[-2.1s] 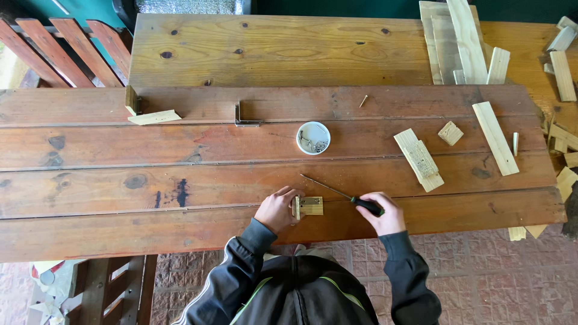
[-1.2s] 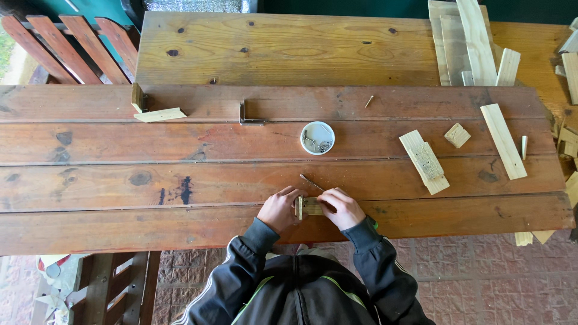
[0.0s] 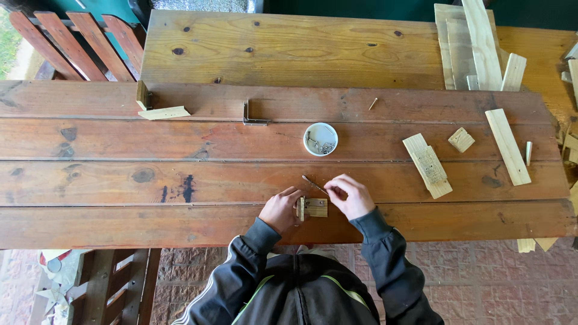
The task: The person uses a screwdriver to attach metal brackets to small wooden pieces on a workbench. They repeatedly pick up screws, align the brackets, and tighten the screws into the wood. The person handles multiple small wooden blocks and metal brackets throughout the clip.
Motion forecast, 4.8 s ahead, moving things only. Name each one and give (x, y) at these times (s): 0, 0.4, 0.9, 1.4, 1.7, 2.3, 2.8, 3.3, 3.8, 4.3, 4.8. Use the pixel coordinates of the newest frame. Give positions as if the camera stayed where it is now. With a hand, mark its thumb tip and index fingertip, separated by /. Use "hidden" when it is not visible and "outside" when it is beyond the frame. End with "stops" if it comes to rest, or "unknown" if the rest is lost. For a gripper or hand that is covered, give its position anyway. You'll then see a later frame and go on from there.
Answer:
screwdriver with black and green handle: (329, 194) (329, 194) (329, 194) (341, 200) (353, 199) (291, 209) (254, 198) (270, 194) (263, 198) (276, 194) (274, 187)
small metal screw: (326, 189) (325, 150) hidden hidden hidden hidden hidden hidden hidden hidden hidden
right hand: (328, 191)/(325, 188) (328, 152)/(326, 149) (340, 152)/(340, 139) (361, 228)/(369, 212) (374, 223)/(382, 209) (351, 181)/(359, 174) (344, 186)/(357, 176) (333, 190)/(350, 180) (332, 190)/(350, 180) (330, 192)/(348, 183) (320, 190)/(336, 180)

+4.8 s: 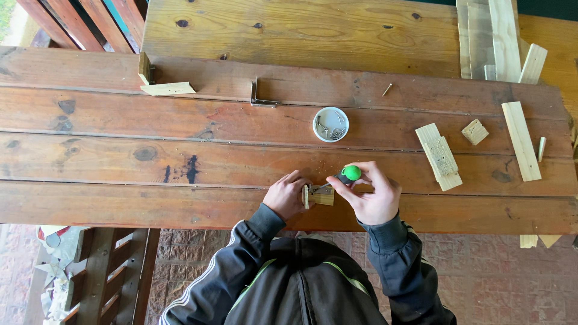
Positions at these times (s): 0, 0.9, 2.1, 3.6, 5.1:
right hand: (333, 179)/(350, 169) (335, 184)/(337, 169) (337, 176)/(352, 157) (343, 185)/(347, 164) (347, 185)/(341, 158)

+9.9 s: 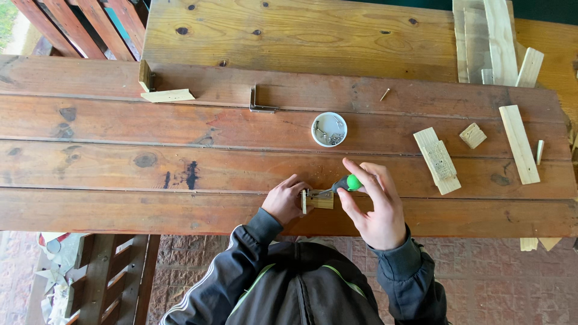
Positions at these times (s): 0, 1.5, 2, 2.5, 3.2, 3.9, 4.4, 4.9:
right hand: (344, 188)/(346, 162) (342, 187)/(343, 174) (342, 191)/(352, 166) (349, 195)/(345, 173) (347, 196)/(338, 182) (344, 190)/(349, 174) (346, 192)/(351, 177) (358, 193)/(344, 180)

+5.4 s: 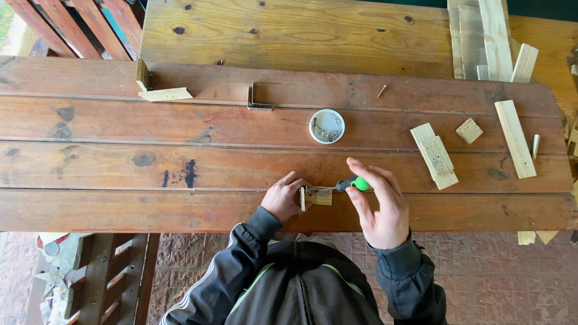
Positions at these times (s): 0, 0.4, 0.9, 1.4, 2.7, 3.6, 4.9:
small rectangular wooden block: (320, 197) (320, 197) (320, 197) (320, 197) (320, 197) (320, 197) (432, 154)
small square wooden block: (303, 199) (303, 199) (303, 199) (303, 199) (303, 199) (303, 199) (276, 192)
metal L-bracket: (312, 190) (312, 190) (312, 190) (312, 190) (312, 190) (312, 190) (294, 193)
small metal screw: (313, 191) (313, 192) (313, 193) (313, 194) (311, 194) (332, 132) hidden
left hand: (308, 208)/(309, 187) (308, 207)/(309, 187) (308, 208)/(309, 188) (309, 208)/(309, 187) (309, 208)/(310, 188) (310, 208)/(308, 187) (289, 201)/(294, 184)
right hand: (351, 186)/(351, 167) (352, 185)/(358, 163) (354, 182)/(356, 163) (360, 190)/(347, 180) (342, 195)/(346, 180) (333, 135)/(332, 131) (422, 172)/(447, 157)

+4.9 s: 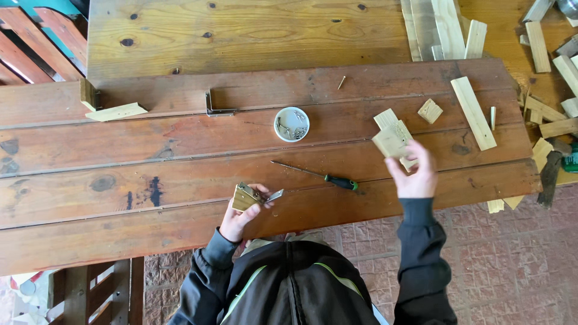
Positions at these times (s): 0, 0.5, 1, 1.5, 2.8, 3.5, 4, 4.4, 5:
screwdriver with black and green handle: (318, 175) (318, 175) (318, 175) (318, 175) (320, 174) (337, 174) (314, 178) (309, 179) (291, 178)
small square wooden block: (245, 199) (265, 209) (274, 218) (268, 202) (277, 185) stops
metal L-bracket: (264, 198) (283, 214) (283, 230) (273, 216) (275, 193) stops
left hand: (258, 207)/(263, 188) (260, 220)/(290, 192) (261, 215)/(293, 218) (255, 202)/(268, 213) (276, 201)/(273, 177) stops
right hand: (386, 159)/(407, 142) (373, 153)/(382, 142) (284, 217)/(279, 206) (278, 206)/(280, 194) (330, 187)/(337, 169) (356, 170)/(372, 152) (324, 175)/(334, 155) (318, 181)/(322, 156) (296, 180)/(286, 157)

